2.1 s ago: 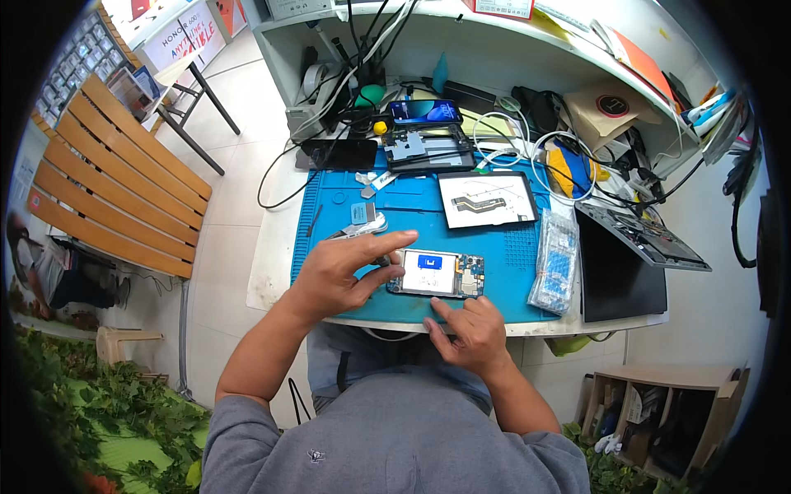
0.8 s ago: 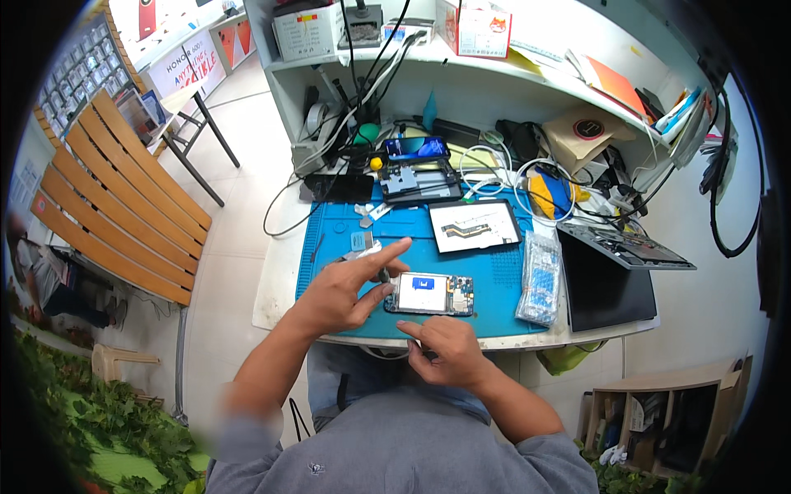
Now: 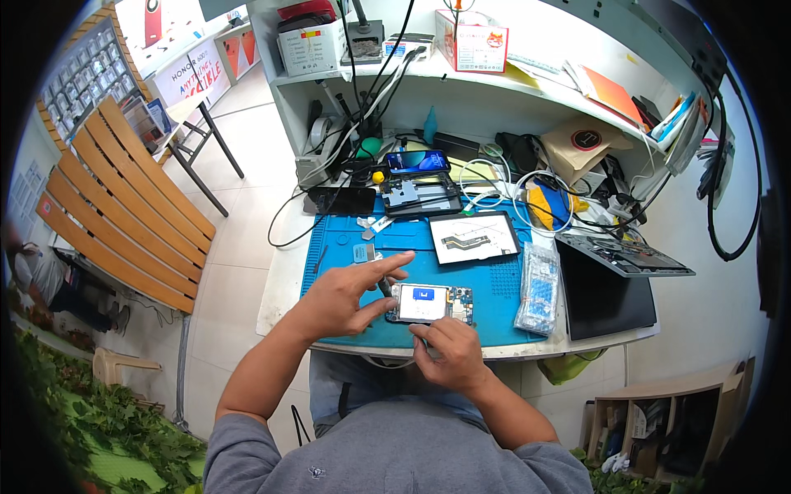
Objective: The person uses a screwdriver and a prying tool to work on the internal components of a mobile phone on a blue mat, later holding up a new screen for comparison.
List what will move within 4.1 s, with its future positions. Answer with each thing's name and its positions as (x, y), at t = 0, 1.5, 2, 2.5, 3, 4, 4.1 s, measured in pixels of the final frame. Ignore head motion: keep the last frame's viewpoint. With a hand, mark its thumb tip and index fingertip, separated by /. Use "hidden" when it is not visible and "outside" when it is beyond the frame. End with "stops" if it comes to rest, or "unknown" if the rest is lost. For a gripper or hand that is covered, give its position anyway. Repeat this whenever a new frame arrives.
black and green screwdriver: (384, 284) (365, 279) (365, 276) (363, 265) (364, 278) hidden hidden
left hand: (394, 306)/(411, 257) (388, 290)/(377, 241) (386, 288)/(374, 240) (383, 265)/(356, 216) (373, 292)/(372, 244) (396, 295)/(379, 295) (396, 295)/(379, 296)
right hand: (420, 342)/(415, 332) (421, 316)/(424, 306) (422, 317)/(424, 307) (423, 269)/(424, 268) (422, 293)/(428, 265) (419, 323)/(425, 291) (418, 324)/(425, 292)

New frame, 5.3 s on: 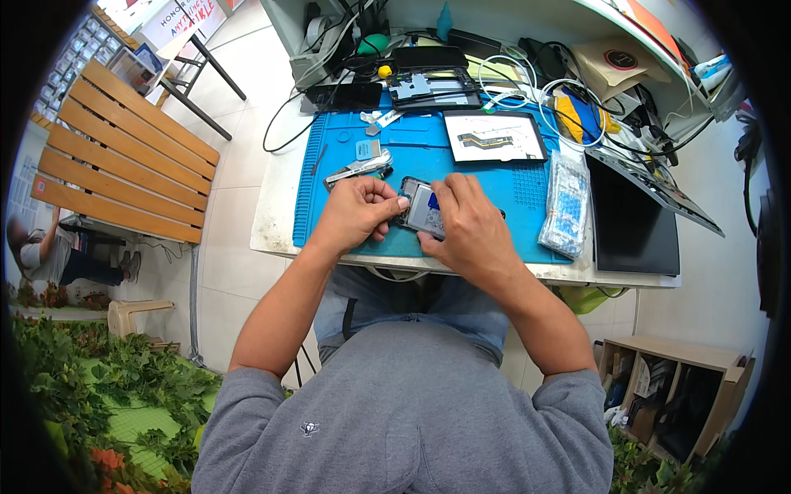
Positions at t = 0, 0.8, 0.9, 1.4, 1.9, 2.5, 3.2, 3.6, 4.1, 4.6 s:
small blue circuit board: (404, 200) (403, 199) (396, 197) (455, 122) stops
turquoise squeeze bottle: (445, 21) (445, 21) (445, 21) (445, 21) (445, 21) (445, 21) (445, 21) (437, 16) (370, 182) (350, 218)
left hand: (409, 201)/(396, 204) (400, 208)/(392, 190) (398, 198)/(391, 189) (460, 117)/(454, 109) (417, 136)/(411, 126) (331, 147)/(329, 138) (465, 30)/(454, 11) (445, 33)/(443, 5) (374, 212)/(382, 172) (356, 237)/(355, 199)

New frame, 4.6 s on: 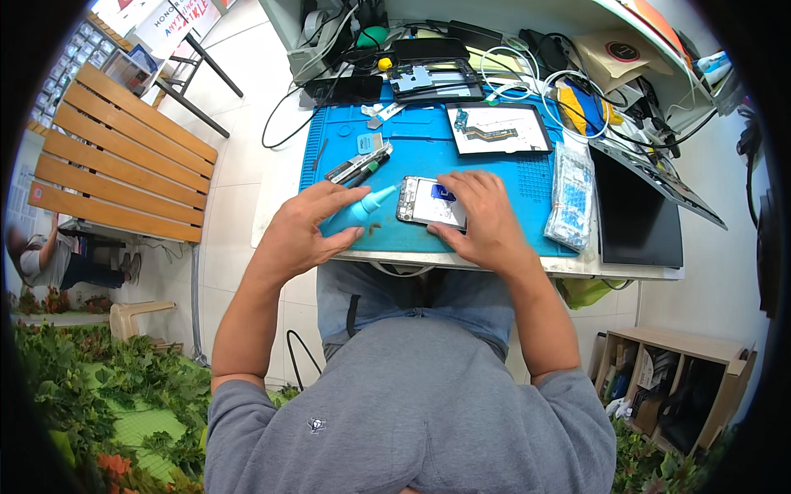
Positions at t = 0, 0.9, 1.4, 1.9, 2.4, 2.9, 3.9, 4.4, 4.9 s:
turquoise squeeze bottle: (353, 214) (354, 226) (351, 223) (330, 95) stops
metal tweezers: (360, 164) (360, 164) (360, 164) (360, 164) (360, 164) (364, 162) (359, 154) (371, 201) (343, 151)
left hand: (360, 233)/(358, 194) (360, 242)/(358, 212) (357, 232)/(355, 202) (339, 106)/(324, 85) (335, 111)/(314, 93) (363, 171)/(360, 161) (356, 163)/(359, 151) (372, 201)/(378, 196) (343, 158)/(345, 148)

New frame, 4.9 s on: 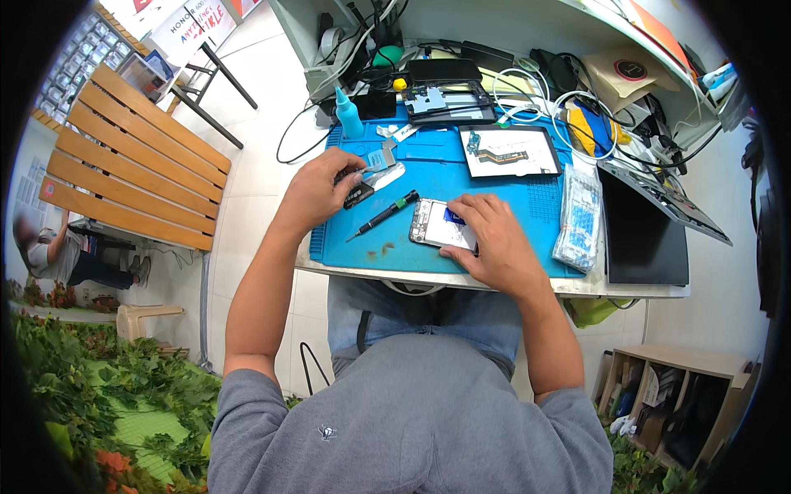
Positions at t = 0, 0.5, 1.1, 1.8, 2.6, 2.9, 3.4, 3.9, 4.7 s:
metal tweezers: (360, 172) (379, 148) (372, 173) (368, 183) (366, 176) stops
left hand: (359, 178)/(362, 168) (383, 152)/(383, 145) (380, 180)/(378, 163) (368, 191)/(374, 176) (339, 34)/(336, 30) (333, 62)/(346, 51) (351, 201)/(350, 179) (396, 148)/(394, 136) (391, 153)/(382, 146)

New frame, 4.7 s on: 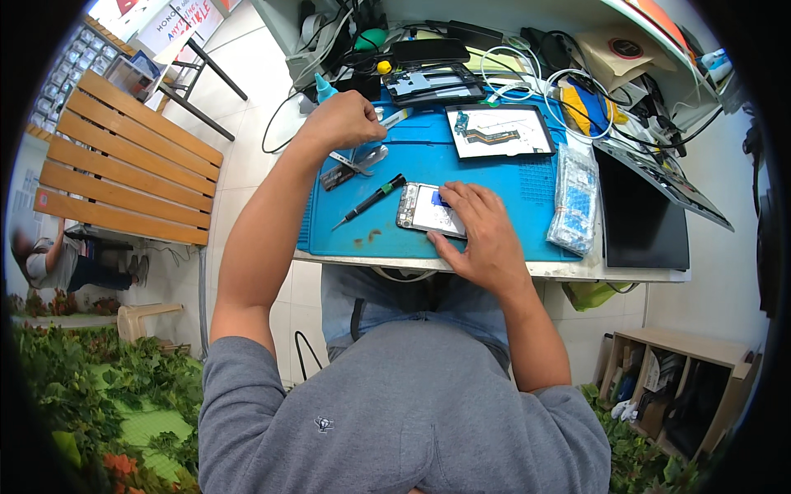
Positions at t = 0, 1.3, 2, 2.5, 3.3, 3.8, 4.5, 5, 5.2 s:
flat metal pry tool with yellow stripe: (392, 120) (379, 198) (378, 199) (384, 208) (376, 201) (362, 200) (352, 197) stops
left hand: (375, 136)/(366, 130) (398, 225)/(397, 212) (398, 224)/(398, 212) (399, 226)/(403, 216) (394, 228)/(396, 216) (394, 212)/(386, 203) (386, 199)/(382, 193) stops

